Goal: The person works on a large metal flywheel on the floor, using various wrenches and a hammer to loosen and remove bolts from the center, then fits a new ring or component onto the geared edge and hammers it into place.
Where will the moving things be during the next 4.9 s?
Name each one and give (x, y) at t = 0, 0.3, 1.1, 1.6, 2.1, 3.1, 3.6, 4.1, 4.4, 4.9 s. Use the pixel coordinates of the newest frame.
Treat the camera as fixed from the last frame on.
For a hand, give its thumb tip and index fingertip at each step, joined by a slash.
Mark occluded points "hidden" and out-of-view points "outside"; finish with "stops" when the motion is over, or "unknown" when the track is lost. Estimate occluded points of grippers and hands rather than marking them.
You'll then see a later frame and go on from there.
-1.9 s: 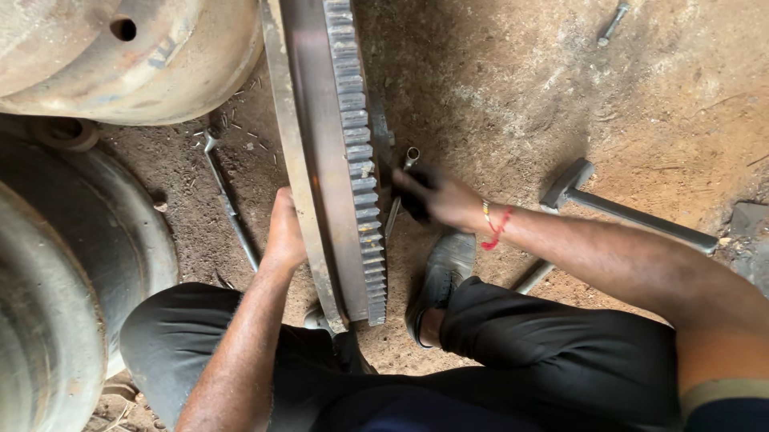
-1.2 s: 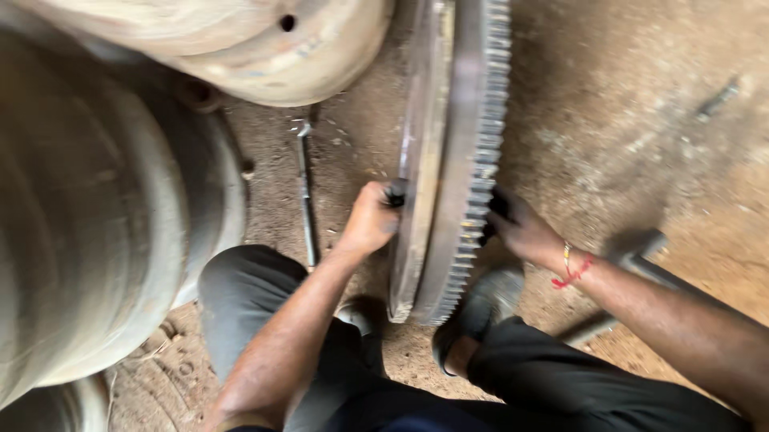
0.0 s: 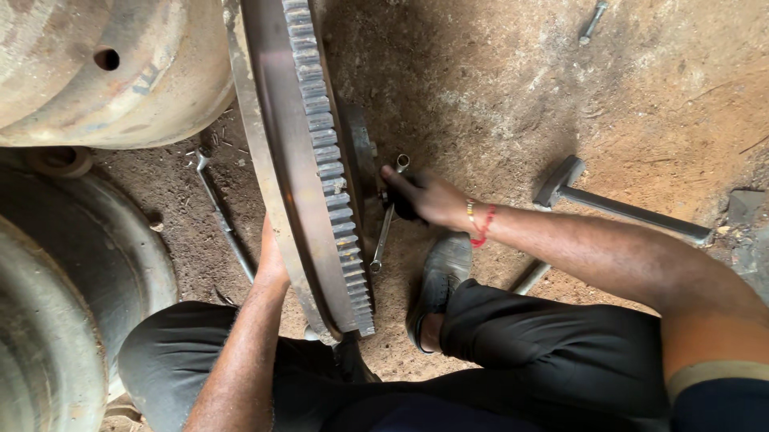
large toothed metal flywheel: (306, 162) (313, 159) (308, 165) (289, 154) (295, 161) (302, 166) (310, 166) (308, 164) (327, 166) (311, 171)
long offset ring wrench: (225, 221) (225, 221) (225, 221) (225, 221) (225, 221) (225, 221) (225, 221) (225, 221) (225, 221) (186, 189)
left hand: (296, 196)/(309, 192) (295, 197)/(305, 193) (303, 204)/(308, 199) (285, 213)/(297, 212) (288, 213)/(301, 212) (299, 210)/(307, 211) (307, 203)/(306, 193) (311, 208)/(311, 202) (330, 220)/(334, 195) (205, 199)/(188, 200)
right hand: (388, 184)/(411, 193) (390, 180)/(397, 182) (387, 181)/(393, 180) (387, 181)/(392, 179) (390, 185)/(396, 194) (383, 183)/(386, 182) (388, 188)/(392, 187) (386, 194)/(385, 187) (407, 183)/(396, 184) (424, 199)/(415, 183)

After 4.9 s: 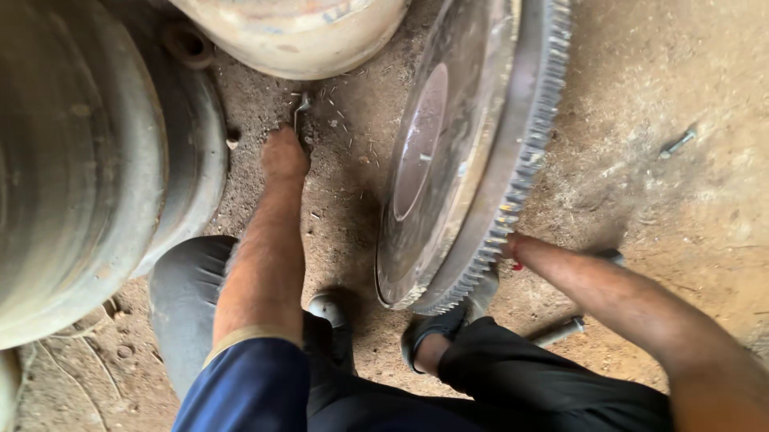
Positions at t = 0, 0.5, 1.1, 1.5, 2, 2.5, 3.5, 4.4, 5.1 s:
long offset ring wrench: (297, 126) (346, 140) (392, 194) (392, 216) (375, 212) (404, 193) hidden (397, 200) (454, 172)
shiny double ring wrench: hidden hidden hidden (527, 295) (510, 228) (519, 256) (493, 246) hidden (456, 262)
left hand: (305, 143)/(290, 136) (353, 140)/(342, 126) (400, 185)/(402, 162) (410, 197)/(421, 183) (402, 197)/(419, 184) (421, 202)/(432, 185) (358, 169)/(373, 176) (416, 202)/(421, 194) (478, 99)/(451, 50)
right hand: (472, 238)/(468, 222) (461, 218)/(458, 202) (477, 220)/(474, 203) (516, 226)/(515, 210) (483, 209)/(480, 209) (503, 218)/(498, 210) (493, 223)/(478, 237) (453, 222)/(439, 239) (470, 226)/(450, 240)

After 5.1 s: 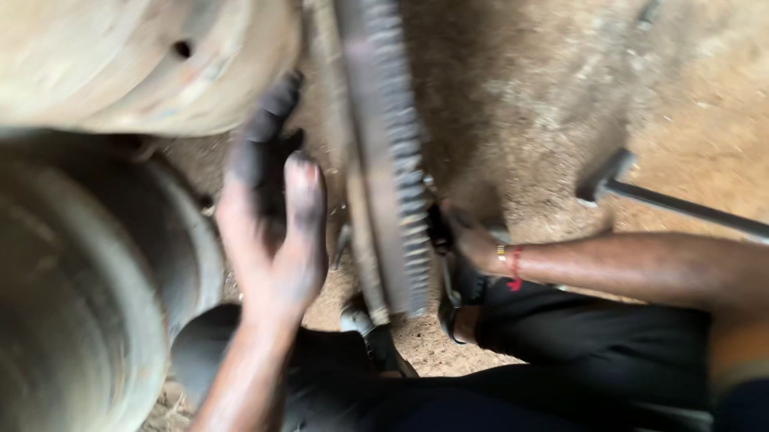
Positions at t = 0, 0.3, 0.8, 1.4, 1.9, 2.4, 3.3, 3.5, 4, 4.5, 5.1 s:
large toothed metal flywheel: (379, 150) (395, 93) (406, 68) (388, 58) (401, 24) (402, 49) (398, 27) (388, 30) (389, 10) (372, 30) (377, 18)
shiny double ring wrench: (442, 246) (434, 243) (438, 231) (437, 236) (434, 250) (445, 243) (450, 253) (442, 258) (453, 252) (455, 255) (482, 220)
left hand: (323, 166)/(284, 102) (454, 82)/outside (445, 34)/(334, 22) (423, 43)/(332, 21) (437, 49)/outside (426, 60)/(356, 14) (428, 72)/(351, 18) (416, 81)/(375, 20) (415, 71)/(381, 10) (413, 86)/(373, 23) (404, 79)/(357, 39)
right hand: (444, 205)/(429, 225) (432, 206)/(424, 230) (435, 205)/(425, 225) (434, 212)/(423, 240) (433, 219)/(422, 260) (443, 213)/(434, 256) (451, 244)/(454, 279) (443, 251)/(441, 288) (455, 245)/(449, 290) (456, 246)/(459, 298) (468, 212)/(470, 244)

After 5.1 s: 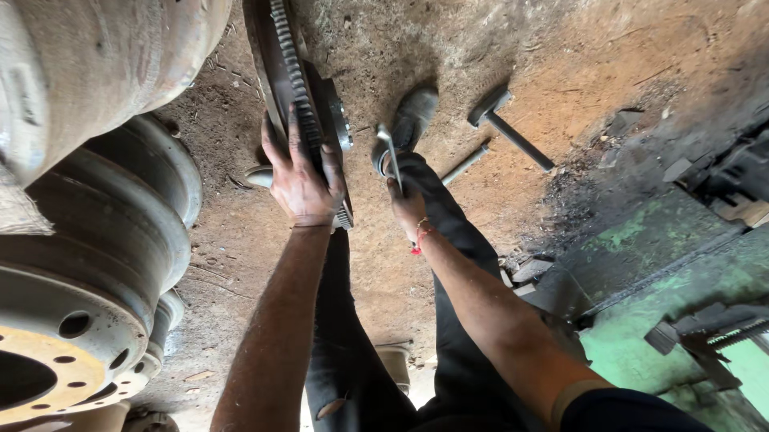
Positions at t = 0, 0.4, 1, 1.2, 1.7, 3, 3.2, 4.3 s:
large toothed metal flywheel: (298, 102) (317, 95) (303, 99) (306, 107) (301, 107) (293, 103) (297, 101) (319, 80)
long offset ring wrench: hidden hidden (296, 151) (310, 160) (317, 151) (342, 164) (345, 184) (341, 206)
shiny double ring wrench: (398, 180) (399, 62) (322, 41) (328, 39) (339, 34) (348, 11) (365, 20) (472, 2)
left hand: (323, 143)/(285, 111) (281, 135)/(289, 121) (334, 132)/(326, 116) (343, 134)/(333, 118) (349, 138)/(353, 122) (343, 161)/(344, 160) (346, 175)/(348, 176) (338, 182)/(347, 189)
right hand: (387, 176)/(390, 196) (376, 86)/(375, 109) (303, 84)/(338, 67) (307, 83)/(344, 60) (318, 76)/(349, 54) (324, 55)/(357, 38) (335, 55)/(367, 31) (438, 38)/(439, 40)

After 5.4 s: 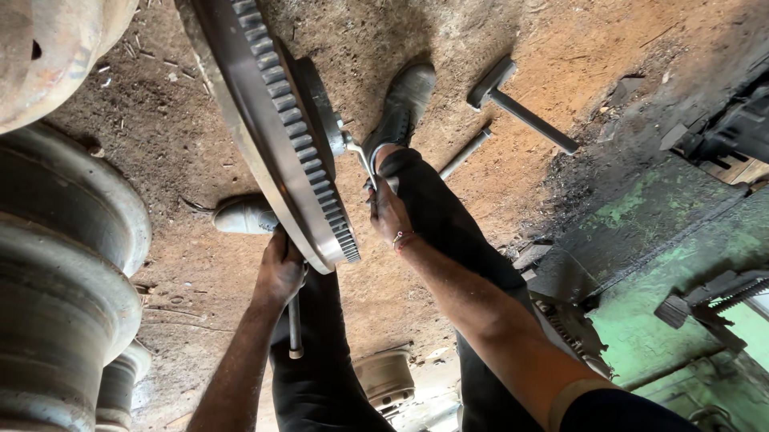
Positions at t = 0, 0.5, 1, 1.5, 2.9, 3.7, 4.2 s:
long offset ring wrench: (293, 276) (288, 273) (290, 273) (288, 265) (303, 232) (315, 230) (270, 235)
shiny double ring wrench: (374, 182) (374, 185) (375, 189) (373, 194) (394, 222) (404, 222) hidden
left hand: (299, 232)/(294, 226) (293, 226)/(294, 232) (295, 225)/(293, 229) (294, 221)/(301, 236) (303, 220)/(301, 232) (318, 221)/(314, 233) (277, 237)/(264, 233)
right hand: (375, 208)/(377, 181) (376, 208)/(376, 175) (374, 204)/(376, 189) (370, 205)/(372, 191) (385, 196)/(393, 222) (397, 203)/(401, 228) (384, 210)/(388, 237)

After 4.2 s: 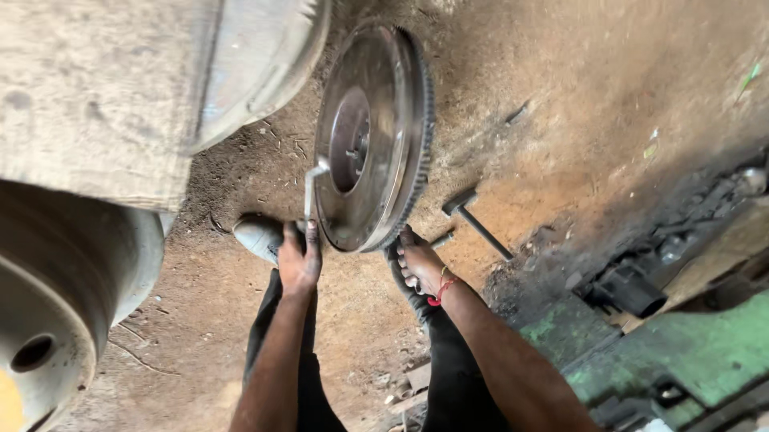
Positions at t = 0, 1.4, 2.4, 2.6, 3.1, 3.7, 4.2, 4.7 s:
large toothed metal flywheel: (375, 138) (378, 96) (378, 159) (337, 172) (349, 190) (344, 209) (385, 208) (369, 206)
long offset ring wrench: (308, 222) (359, 146) (307, 156) (282, 158) (301, 175) (306, 243) (393, 236) (349, 241)
shiny double ring wrench: hidden (463, 29) (455, 161) (388, 190) (375, 236) (399, 199) (396, 194) (394, 177)
left hand: (320, 222)/(298, 222) (374, 156)/(342, 145) (330, 175)/(308, 175) (320, 161)/(283, 160) (336, 187)/(293, 182) (342, 249)/(299, 236) (406, 245)/(383, 233) (373, 249)/(346, 235)
right hand: (402, 226)/(400, 249) (456, 24)/(436, 30) (437, 190)/(436, 191) (389, 227)/(391, 224) (381, 263)/(377, 254) (393, 210)/(387, 218) (388, 213)/(384, 212) (390, 197)/(394, 190)

